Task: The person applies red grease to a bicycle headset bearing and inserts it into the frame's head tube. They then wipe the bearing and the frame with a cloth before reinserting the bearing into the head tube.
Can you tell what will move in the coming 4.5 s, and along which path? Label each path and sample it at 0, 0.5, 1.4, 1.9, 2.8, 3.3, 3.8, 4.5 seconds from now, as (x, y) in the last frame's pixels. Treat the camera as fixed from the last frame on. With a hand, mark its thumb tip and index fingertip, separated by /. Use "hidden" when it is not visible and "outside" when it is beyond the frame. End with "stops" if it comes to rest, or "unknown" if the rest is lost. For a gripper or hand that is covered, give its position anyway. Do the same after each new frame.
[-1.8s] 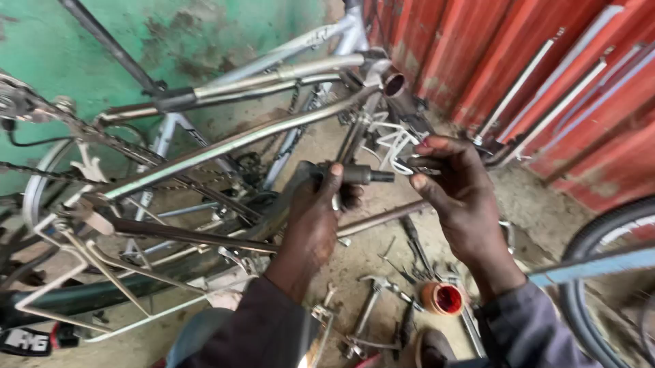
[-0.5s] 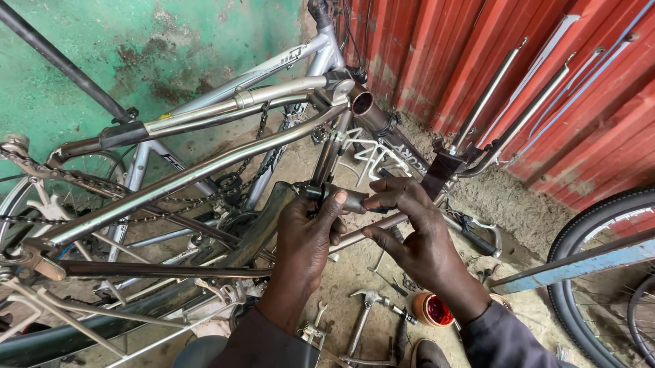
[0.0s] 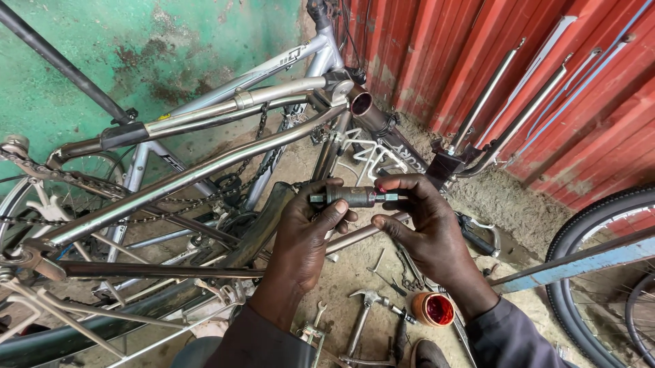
metal bottom bracket bearing cartridge: (353, 197) (357, 198) (354, 208) (344, 204) (342, 210) (348, 206) (342, 204) (337, 204)
left hand: (344, 203)/(341, 183) (346, 207)/(341, 185) (333, 195)/(341, 204) (323, 193)/(333, 200) (325, 194)/(341, 206) (335, 205)/(337, 194) (329, 198)/(337, 189) (326, 195)/(328, 192)
right hand: (373, 222)/(383, 186) (373, 218)/(388, 191) (386, 215)/(372, 184) (380, 226)/(370, 194) (365, 244)/(360, 197) (388, 210)/(385, 180) (367, 233)/(364, 195) (364, 245)/(359, 194)

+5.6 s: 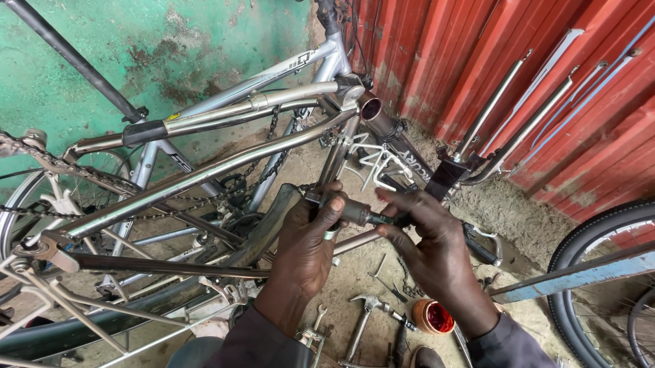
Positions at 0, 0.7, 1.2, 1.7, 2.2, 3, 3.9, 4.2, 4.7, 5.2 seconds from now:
metal bottom bracket bearing cartridge: (350, 211) (331, 214) (328, 212) (343, 204) (339, 201) (331, 207) (344, 264) (323, 248) (351, 264) (339, 280)
left hand: (341, 202)/(340, 186) (324, 191)/(311, 192) (322, 188)/(313, 188) (332, 198)/(323, 178) (332, 199)/(321, 176) (328, 185)/(323, 194) (353, 245)/(329, 258) (341, 237)/(318, 228) (366, 256)/(339, 247) (357, 266)/(335, 258)
right hand: (380, 223)/(380, 187) (357, 247)/(344, 214) (354, 257)/(341, 225) (372, 249)/(364, 189) (364, 262)/(358, 203) (356, 272)/(346, 229) (407, 262)/(408, 238) (383, 314)/(376, 292) (413, 249)/(412, 235) (541, 248)/(522, 219)

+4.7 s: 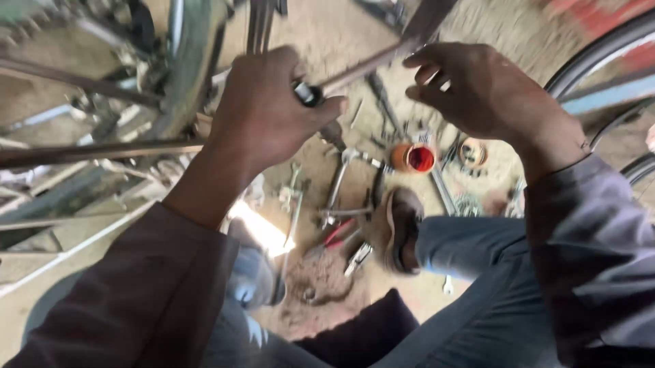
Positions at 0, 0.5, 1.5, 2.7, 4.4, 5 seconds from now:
metal bottom bracket bearing cartridge: (323, 121) (309, 143) outside (288, 180) hidden (416, 93)
left hand: (344, 106)/(303, 96) (332, 121)/(300, 114) outside (303, 182)/(280, 177) unknown
right hand: (411, 88)/(409, 67) (608, 65)/(586, 21) (349, 135)/(317, 113) unknown

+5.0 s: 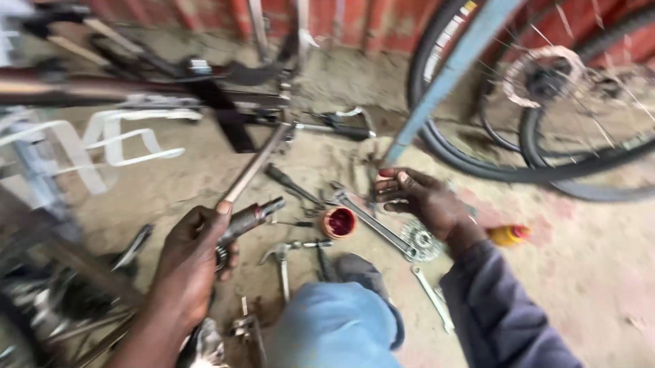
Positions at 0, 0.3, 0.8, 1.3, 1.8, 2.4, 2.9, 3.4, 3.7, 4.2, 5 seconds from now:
metal bottom bracket bearing cartridge: (242, 222) (315, 225) (299, 241) (220, 315) (210, 341) (142, 360) outside outside outside outside outside
left hand: (225, 203)/(219, 228) (308, 210)/(299, 227) (293, 227)/(288, 244) (222, 295)/(205, 311) (223, 341)/(208, 341) (164, 359)/(157, 345) outside outside outside outside outside
right hand: (398, 177)/(381, 174) (423, 254)/(419, 252) (469, 269)/(432, 253) (330, 244)/(318, 269) (279, 286)/(265, 269) (228, 313)/(226, 316) outside outside outside outside outside

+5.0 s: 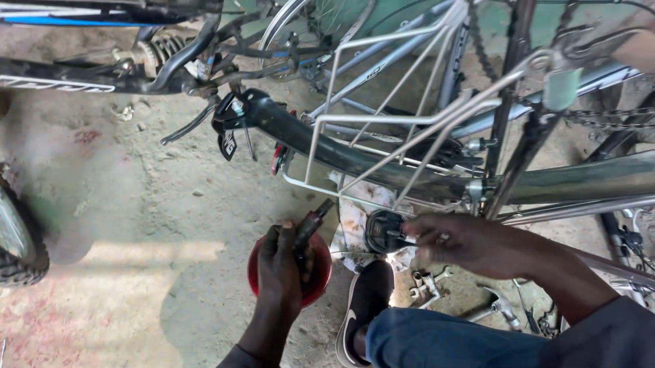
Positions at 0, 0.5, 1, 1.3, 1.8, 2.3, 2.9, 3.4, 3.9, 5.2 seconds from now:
metal bottom bracket bearing cartridge: (308, 226) (344, 229) (392, 242) (412, 247) (419, 254) (505, 294) outside outside outside (446, 231)
stained white cloth rag: (358, 243) (358, 243) hidden hidden hidden hidden hidden hidden hidden (338, 271)
left hand: (285, 224)/(296, 242) (330, 227)/(333, 241) (388, 231)/(377, 246) (409, 232)/(392, 246) (404, 248)/(416, 243) (517, 291)/(500, 282) outside outside outside (470, 238)/(444, 236)
right hand: (421, 250)/(406, 234) (395, 251)/(391, 241) (422, 273)/(418, 268) (394, 271)/(397, 261) (399, 269)/(412, 264) (486, 310)/(486, 301) outside outside outside (382, 255)/(372, 249)

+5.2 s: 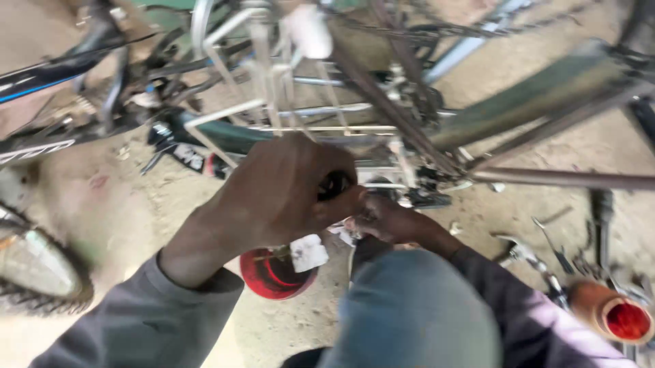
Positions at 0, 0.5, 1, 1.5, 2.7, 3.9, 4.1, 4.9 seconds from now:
metal bottom bracket bearing cartridge: (336, 191) (197, 239) (212, 222) outside outside (598, 121) (615, 128) outside
stained white cloth rag: (312, 248) (286, 237) (324, 235) outside outside (545, 293) (496, 286) hidden
left hand: (361, 193)/(339, 197) (198, 224)/(208, 232) (211, 202)/(228, 218) outside (641, 130)/(639, 166) (580, 70)/(587, 122) (587, 86)/(605, 139) (625, 62)/outside
right hand: (350, 224)/(342, 219) (299, 239)/(290, 221) (393, 221)/(375, 199) outside outside (574, 256)/(571, 258) (527, 268)/(530, 261) (649, 169)/outside

